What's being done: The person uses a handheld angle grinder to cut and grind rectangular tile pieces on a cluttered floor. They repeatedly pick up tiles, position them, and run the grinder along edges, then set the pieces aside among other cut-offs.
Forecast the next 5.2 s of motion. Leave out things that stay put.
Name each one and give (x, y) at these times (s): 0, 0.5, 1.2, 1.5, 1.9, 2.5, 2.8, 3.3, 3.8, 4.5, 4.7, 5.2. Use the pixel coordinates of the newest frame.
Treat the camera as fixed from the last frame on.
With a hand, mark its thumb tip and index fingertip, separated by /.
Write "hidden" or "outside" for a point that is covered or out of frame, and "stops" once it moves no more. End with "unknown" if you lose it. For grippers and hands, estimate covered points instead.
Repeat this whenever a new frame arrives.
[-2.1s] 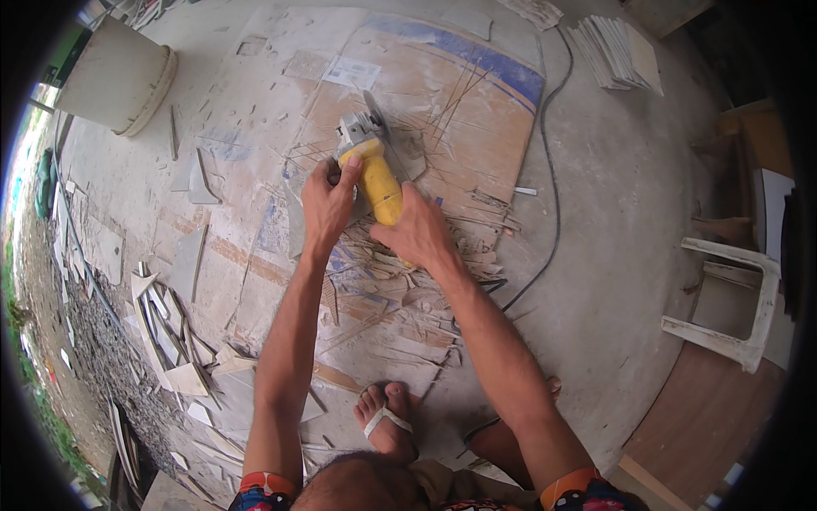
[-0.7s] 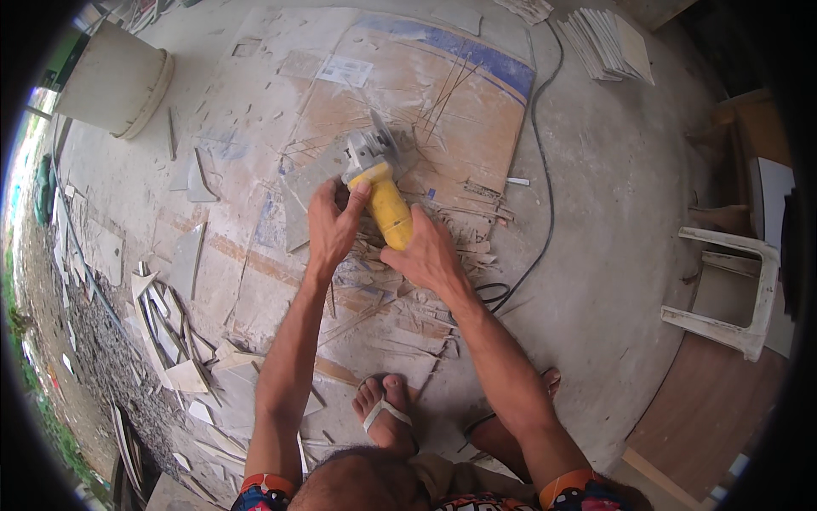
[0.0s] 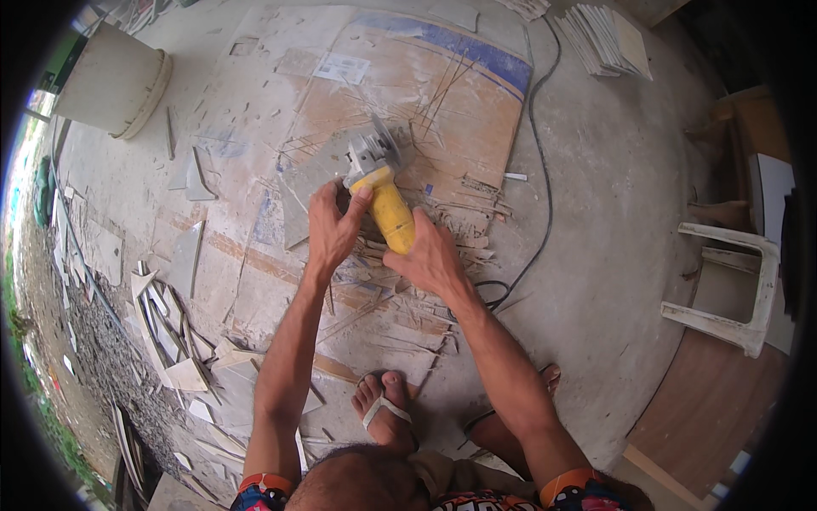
yellow angle grinder: (383, 198) (390, 209) (385, 203) (386, 206) (389, 209) (472, 187) (476, 191) (477, 186) (475, 188) (470, 190) (466, 186) (346, 168)
large grey tile piece: (325, 174) (325, 174) (325, 174) (325, 174) (325, 174) (325, 174) (325, 174) (343, 172) (336, 164) (361, 191) (365, 188) (371, 166)
small grey tile offcut: hidden hidden hidden hidden hidden (395, 121) (328, 125) (226, 145) stops
left hand: (367, 186)/(348, 199) (372, 203)/(344, 187) (369, 195)/(348, 186) (369, 198)/(347, 190) (369, 202)/(353, 191) (429, 153)/(406, 114) (309, 116)/(263, 98) (385, 197)/(348, 133) (361, 169)/(293, 149) (383, 182)/(346, 126) (373, 177)/(336, 135) (321, 146)/(329, 155)
right hand: (391, 253)/(412, 229) (398, 262)/(417, 234) (395, 258)/(414, 232) (396, 260)/(414, 234) (397, 265)/(416, 239) (447, 234)/(472, 222) (452, 232)/(476, 222) (449, 230)/(478, 212) (450, 230)/(474, 220) (445, 233)/(470, 223) (443, 232)/(470, 220) (347, 225)/(373, 201)

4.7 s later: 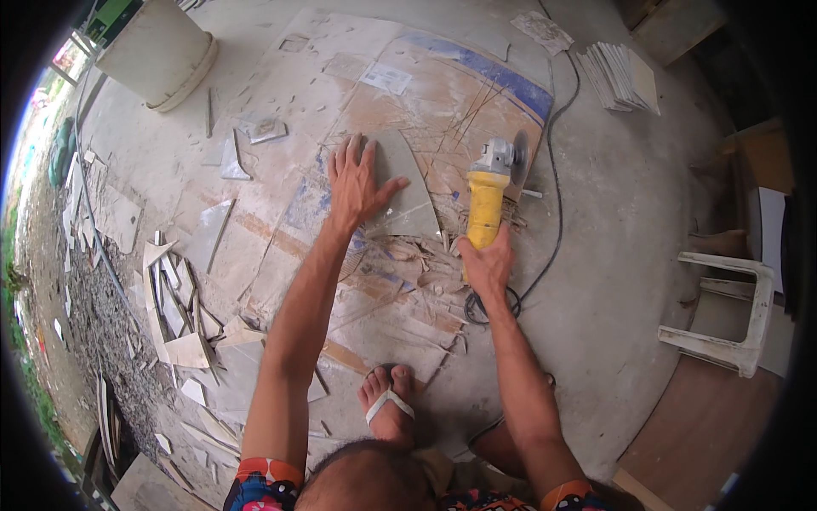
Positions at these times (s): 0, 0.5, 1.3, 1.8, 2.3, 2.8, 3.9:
yellow angle grinder: (486, 198) (382, 168) (379, 159) (380, 159) (379, 159) (379, 159) (382, 167)
large grey tile piece: (394, 189) (395, 153) stops
left hand: (403, 181)/(373, 138) (362, 144)/(365, 156) (365, 141)/(369, 148) (365, 140)/(370, 149) (365, 140)/(370, 150) (367, 140)/(370, 149) (368, 147)/(368, 162)
right hand: (462, 237)/(487, 230) (376, 219)/(401, 202) (371, 210)/(398, 192) (371, 210)/(398, 191) (371, 209)/(398, 192) (372, 209)/(397, 194) (375, 216)/(401, 198)

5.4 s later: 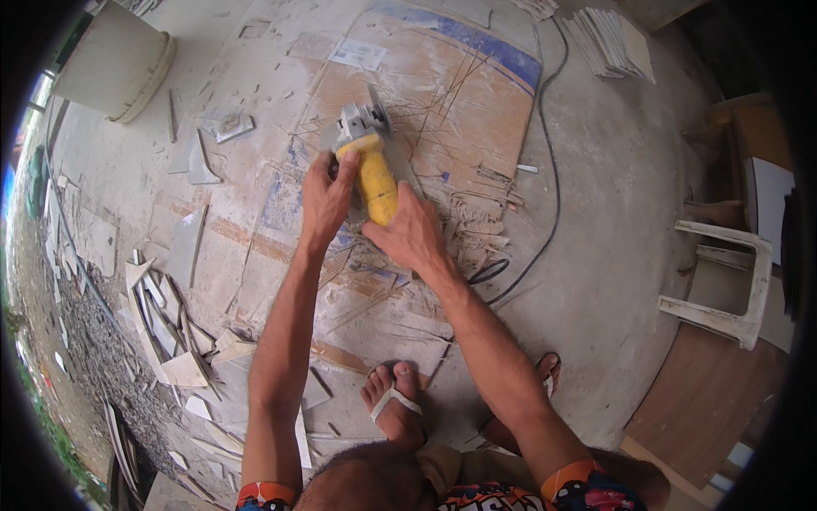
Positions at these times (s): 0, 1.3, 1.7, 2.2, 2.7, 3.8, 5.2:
yellow angle grinder: (371, 166) (380, 186) (382, 191) (386, 199) (389, 207) (396, 222) (387, 201)
left hand: (354, 149)/(352, 165) (363, 169)/(355, 187) (365, 174)/(358, 186) (370, 182)/(363, 190) (373, 191)/(364, 204) (380, 206)/(369, 214) (369, 185)/(362, 195)
right hand: (369, 226)/(396, 203) (378, 243)/(405, 219) (382, 249)/(407, 227) (385, 257)/(411, 232) (391, 263)/(415, 238) (396, 277)/(420, 252) (385, 258)/(410, 234)

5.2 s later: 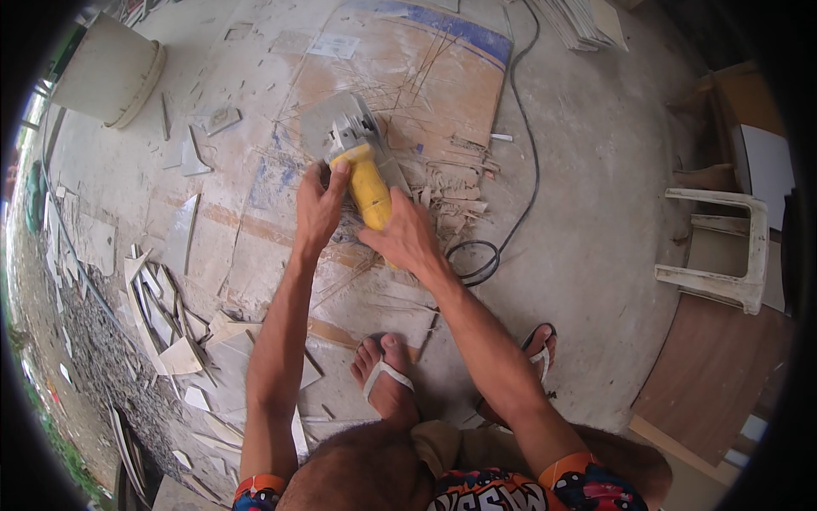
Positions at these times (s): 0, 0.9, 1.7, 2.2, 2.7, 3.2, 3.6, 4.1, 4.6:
yellow angle grinder: (364, 175) (373, 196) (379, 205) (383, 212) (383, 214) (357, 159) (339, 129) (336, 123) (348, 144)
left hand: (344, 159)/(341, 172) (355, 181)/(351, 188) (359, 192)/(350, 200) (363, 202)/(353, 205) (376, 199)/(358, 202) (348, 141)/(331, 163) (327, 109)/(317, 132) (326, 102)/(317, 125) (339, 125)/(326, 149)
right hand: (365, 230)/(388, 207) (375, 251)/(399, 226) (382, 259)/(404, 235) (385, 267)/(408, 242) (388, 268)/(409, 243) (362, 217)/(384, 195) (342, 181)/(364, 162) (338, 173)/(361, 153) (353, 198)/(373, 176)

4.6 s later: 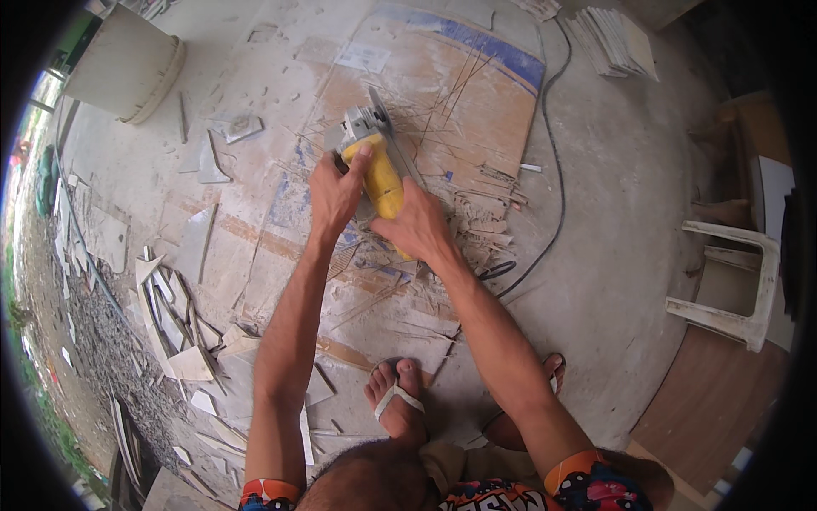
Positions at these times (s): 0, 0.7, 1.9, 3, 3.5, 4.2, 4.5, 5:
yellow angle grinder: (377, 165) (371, 158) (378, 169) (389, 188) (398, 207) (406, 222) (404, 217) (411, 231)
left hand: (369, 146)/(352, 167) (359, 137)/(343, 159) (367, 150)/(350, 172) (381, 171)/(360, 192) (392, 190)/(373, 204) (397, 205)/(376, 221) (395, 198)/(375, 214) (402, 216)/(378, 229)
right hand: (379, 222)/(400, 200) (369, 211)/(394, 190) (375, 226)/(401, 204) (389, 247)/(413, 224) (399, 266)/(421, 242) (408, 279)/(429, 254) (406, 274)/(427, 249) (412, 288)/(433, 264)

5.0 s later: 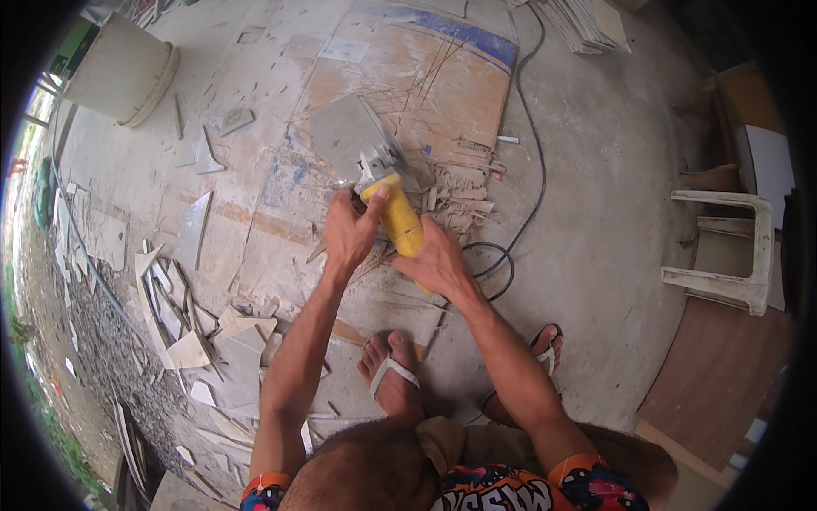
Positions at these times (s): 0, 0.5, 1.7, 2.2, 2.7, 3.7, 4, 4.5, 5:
yellow angle grinder: (394, 204) (396, 208) (459, 182) (490, 219) (474, 189) (351, 148) stops
large grey tile piece: (349, 138) (349, 138) (361, 150) (366, 160) (346, 143) (339, 169) stops
left hand: (385, 188)/(364, 205) (386, 191)/(366, 208) (348, 198)/(354, 145) (325, 188)/(367, 118) (367, 176)/(318, 129) (334, 135)/(334, 148) stops
right hand: (399, 259)/(419, 236) (401, 261)/(421, 238) (449, 237)/(468, 215) (473, 265)/(489, 247) (458, 242)/(474, 223) (358, 197)/(378, 171) stops

